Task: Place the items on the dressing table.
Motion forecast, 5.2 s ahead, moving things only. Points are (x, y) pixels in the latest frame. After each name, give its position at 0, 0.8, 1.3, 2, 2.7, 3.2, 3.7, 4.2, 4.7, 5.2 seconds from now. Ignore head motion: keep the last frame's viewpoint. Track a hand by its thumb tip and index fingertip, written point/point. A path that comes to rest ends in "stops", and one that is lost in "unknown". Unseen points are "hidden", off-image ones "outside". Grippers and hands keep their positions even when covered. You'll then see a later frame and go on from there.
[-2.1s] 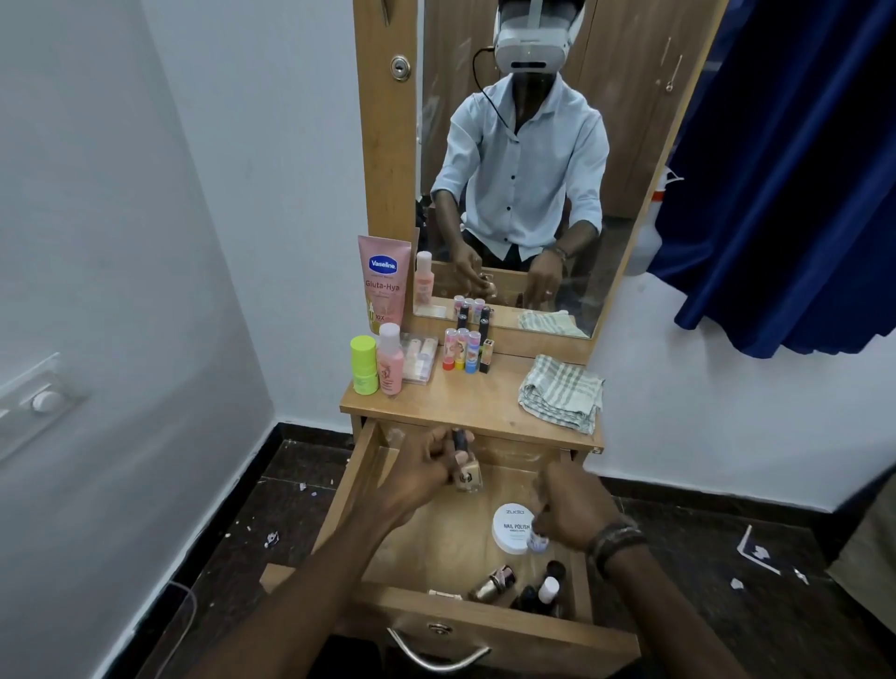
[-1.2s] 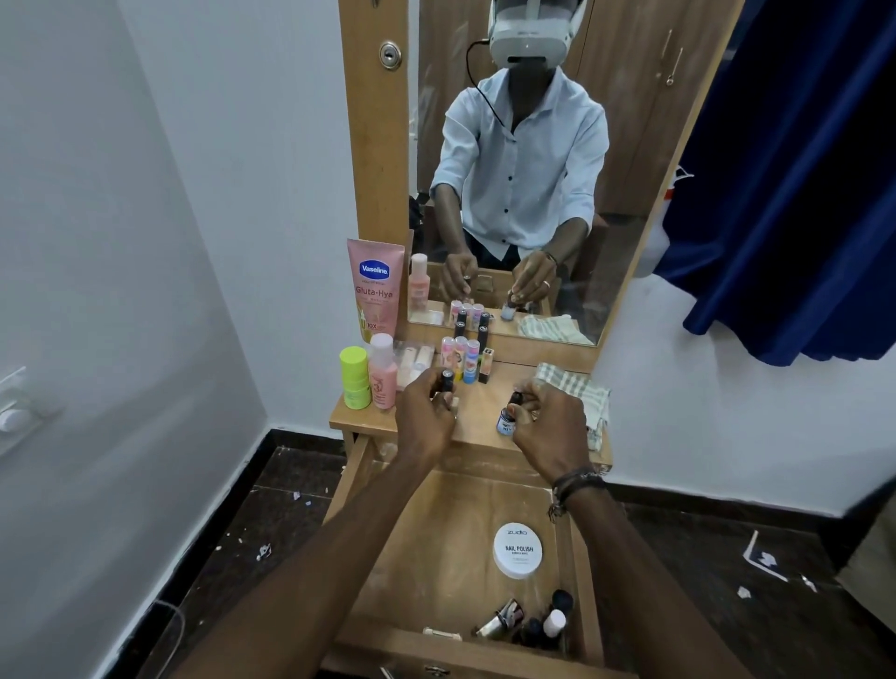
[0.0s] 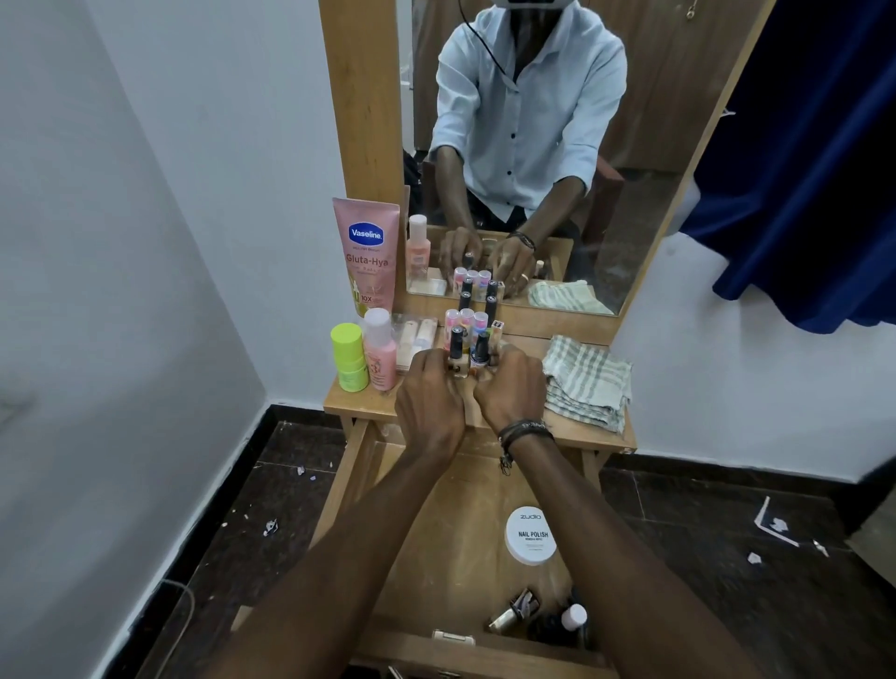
nail polish with gold cap: (514, 612) (514, 612) (505, 555) (491, 465) (445, 377) (439, 369) (449, 370) stops
dark red nail polish with black cap: (546, 629) (546, 629) (543, 595) (537, 540) (479, 376) stops
dark nail polish with white cap: (571, 622) (571, 622) (571, 622) (571, 622) (571, 622) (571, 622) (571, 622) (571, 622) (573, 612) (524, 529)
clear nail polish with black cap: (581, 596) (581, 596) (581, 596) (581, 596) (581, 596) (581, 596) (581, 596) (581, 596) (578, 586) (567, 544)
left hand: (444, 375)/(445, 356) (488, 549)/(489, 526) (503, 614)/(502, 573) (466, 460)/(472, 447) (447, 377)/(452, 346) (440, 387)/(435, 350) (444, 389)/(439, 360) (522, 547)/(529, 524) (571, 625)/(552, 599) (526, 534)/(525, 534)
right hand: (481, 377)/(484, 365) (526, 573)/(525, 553) (550, 603)/(540, 589) (535, 523)/(545, 529) (489, 370)/(500, 342) (482, 395)/(496, 361) (478, 390)/(490, 360) (576, 541)/(563, 547) (577, 586)/(570, 563) (576, 536)/(568, 533)

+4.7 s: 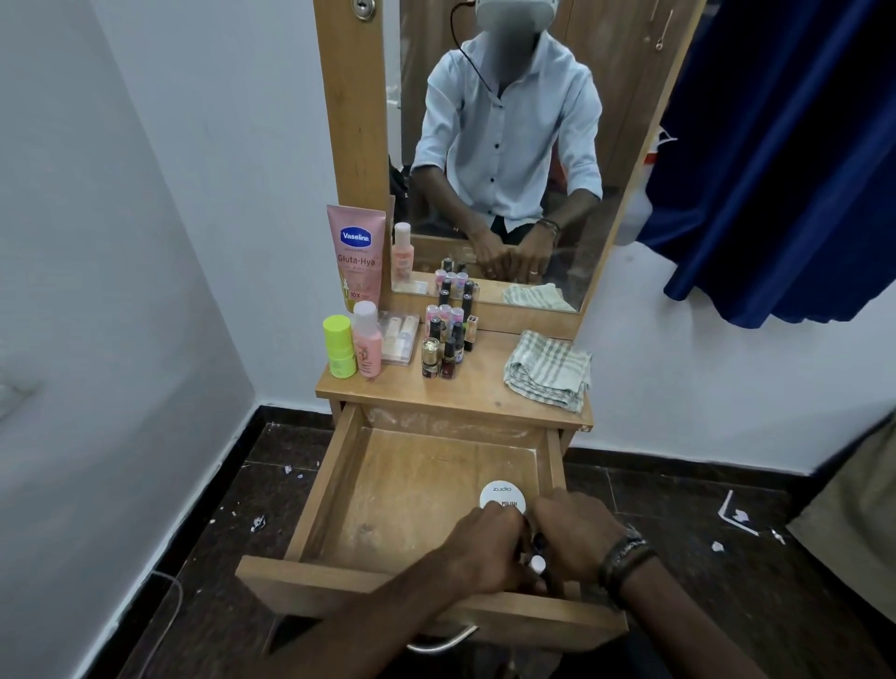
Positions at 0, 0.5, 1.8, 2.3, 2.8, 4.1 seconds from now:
dark nail polish with white cap: (536, 568) (494, 496) (429, 362) stops
clear nail polish with black cap: (540, 545) (531, 506) (450, 367) stops
round white nail polish remover tub: (501, 498) (501, 498) (501, 498) (501, 498) (490, 507) (489, 340)
left hand: (533, 574)/(517, 556) (494, 497)/(494, 497) (427, 368)/(427, 348) (418, 386)/(410, 367) (427, 547)/(398, 538) (410, 565)/(399, 556)
right hand: (538, 541)/(533, 523) (537, 496)/(530, 494) (450, 375)/(473, 333) (478, 395)/(486, 379) (496, 528)/(480, 483) (485, 354)/(500, 341)

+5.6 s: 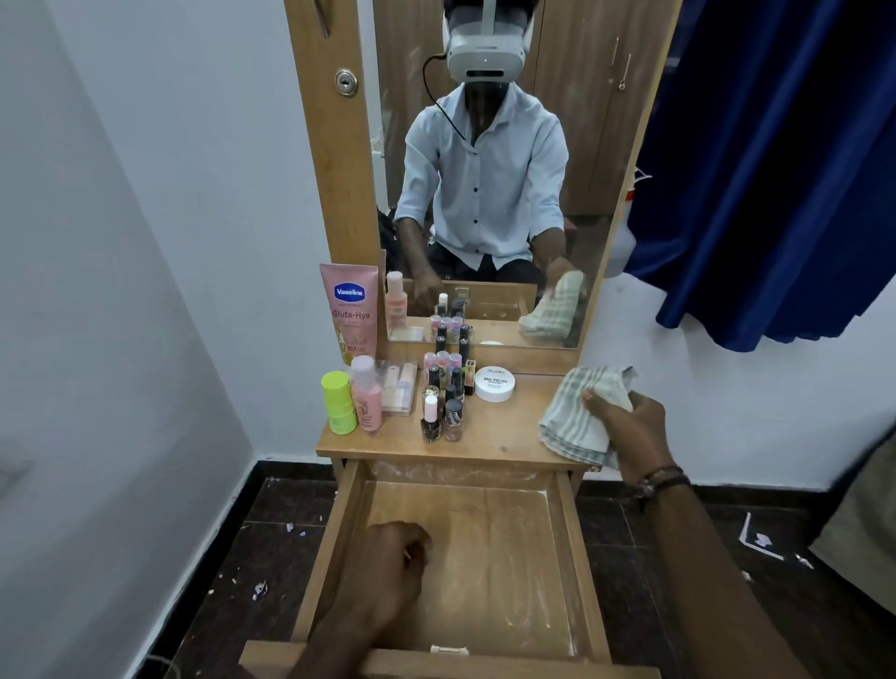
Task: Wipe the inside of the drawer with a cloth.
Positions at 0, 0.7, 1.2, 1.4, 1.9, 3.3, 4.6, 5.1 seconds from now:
green and white checked cloth: (584, 414) (491, 581) (519, 531) (475, 497) (396, 523) (418, 508) (519, 621) (434, 613)
left hand: (423, 553)/(438, 556) (453, 525)/(461, 548) (340, 518)/(337, 529) (346, 538)/(349, 531) (337, 551)/(343, 548) (323, 556)/(330, 564) (321, 564)/(333, 557) (328, 555)/(333, 558)
right hand: (579, 398)/(584, 395) (489, 531)/(490, 541) (533, 519)/(520, 508) (487, 521)/(478, 507) (392, 563)/(377, 512) (425, 525)/(410, 491) (518, 609)/(527, 606) (425, 615)/(436, 602)

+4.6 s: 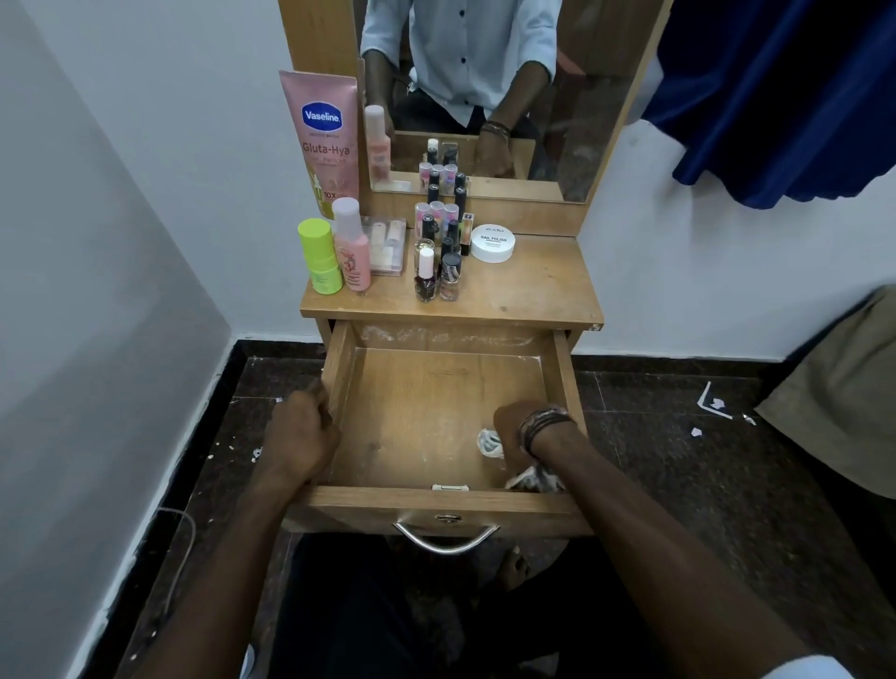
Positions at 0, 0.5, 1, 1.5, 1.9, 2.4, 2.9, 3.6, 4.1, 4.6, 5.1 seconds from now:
green and white checked cloth: (515, 462) (434, 458) (355, 449) (363, 368) (390, 362) (495, 364) (505, 473) (403, 469) (374, 466) (358, 391) (363, 422)
left hand: (318, 419)/(330, 412) (325, 411)/(331, 413) (330, 407)/(331, 414) (323, 420)/(328, 423) (322, 416)/(326, 427) (319, 417)/(330, 425) (316, 417)/(323, 429) (325, 416)/(332, 425) (321, 422)/(325, 428) (325, 411)/(334, 419) (324, 419)/(328, 427)
right hand: (513, 453)/(521, 450) (425, 460)/(436, 449) (357, 422)/(358, 433) (353, 354)/(350, 346) (392, 362)/(390, 357) (508, 366)/(503, 365) (513, 458)/(518, 452) (407, 455)/(402, 445) (351, 467)/(358, 452) (350, 370)/(373, 361) (345, 417)/(355, 399)

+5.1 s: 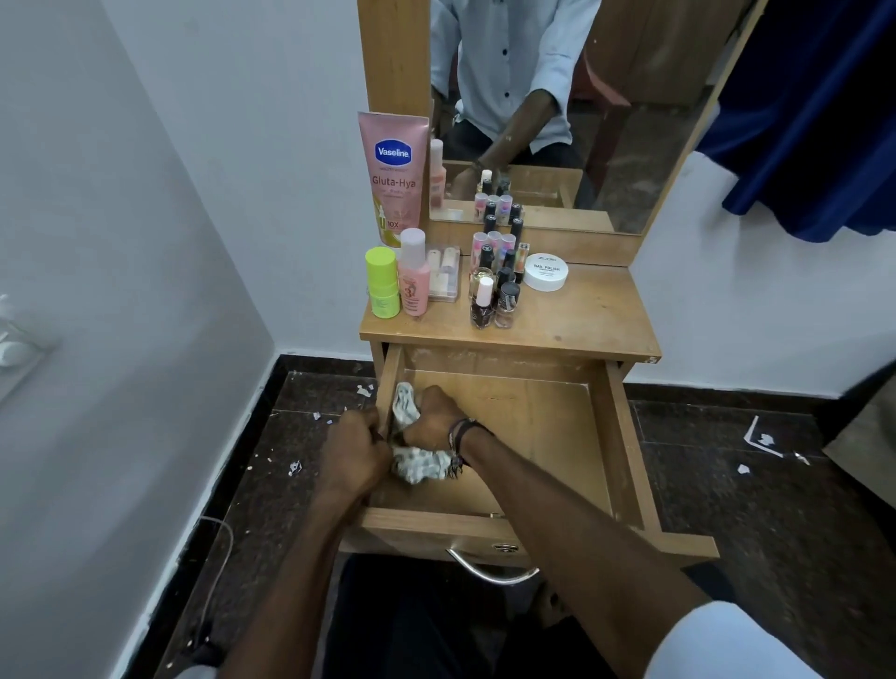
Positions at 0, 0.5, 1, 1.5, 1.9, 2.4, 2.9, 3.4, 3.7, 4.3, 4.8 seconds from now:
green and white checked cloth: (414, 445) (413, 480) (544, 445) (471, 481) (441, 488) (527, 479) (398, 475) (399, 407) (393, 468) (403, 381) (399, 419)
left hand: (378, 440)/(382, 449) (374, 442)/(376, 453) (369, 439)/(377, 452) (374, 438)/(381, 451) (374, 439)/(382, 451) (381, 418)/(396, 436) (368, 450)/(397, 433) (378, 429)/(396, 436) (371, 445)/(387, 442) (379, 426)/(386, 449) (385, 442)/(387, 453)
right hand: (397, 440)/(407, 422) (408, 476)/(416, 461) (538, 428)/(535, 405) (459, 462)/(457, 430) (448, 488)/(443, 460) (516, 474)/(519, 460) (391, 458)/(389, 460) (390, 405)/(391, 397) (396, 472)/(402, 464) (405, 394)/(391, 383) (397, 448)/(389, 439)

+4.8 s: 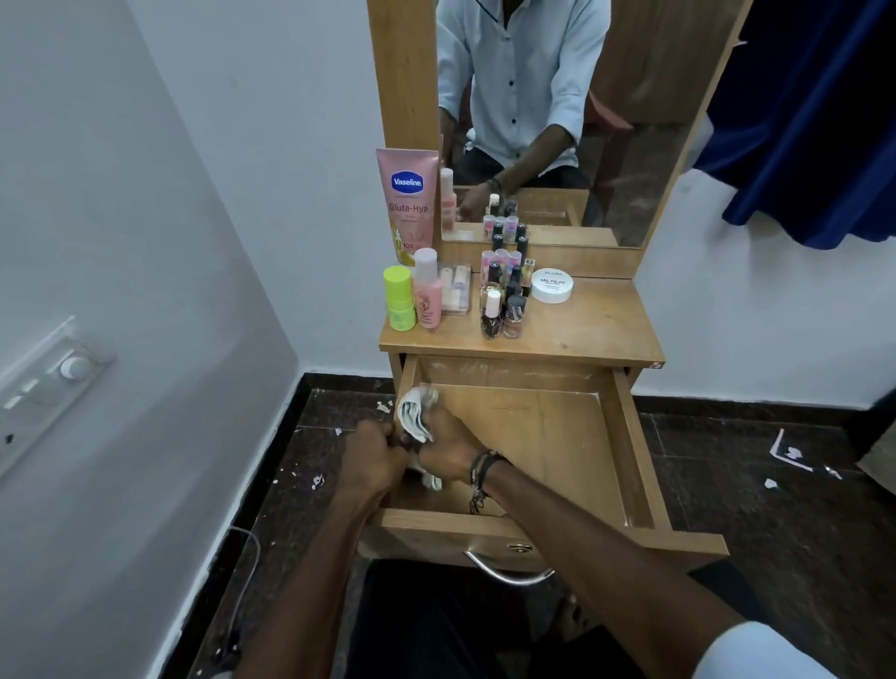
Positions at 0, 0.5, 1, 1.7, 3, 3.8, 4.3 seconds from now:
green and white checked cloth: (416, 424) (425, 389) (535, 399) (436, 384) (470, 406) (600, 412) (601, 395)
right hand: (414, 452)/(407, 443) (435, 409)/(439, 399) (552, 385)/(558, 386) (445, 368)/(447, 365) (485, 409)/(476, 398) (579, 426)/(576, 419) (574, 420)/(567, 412)

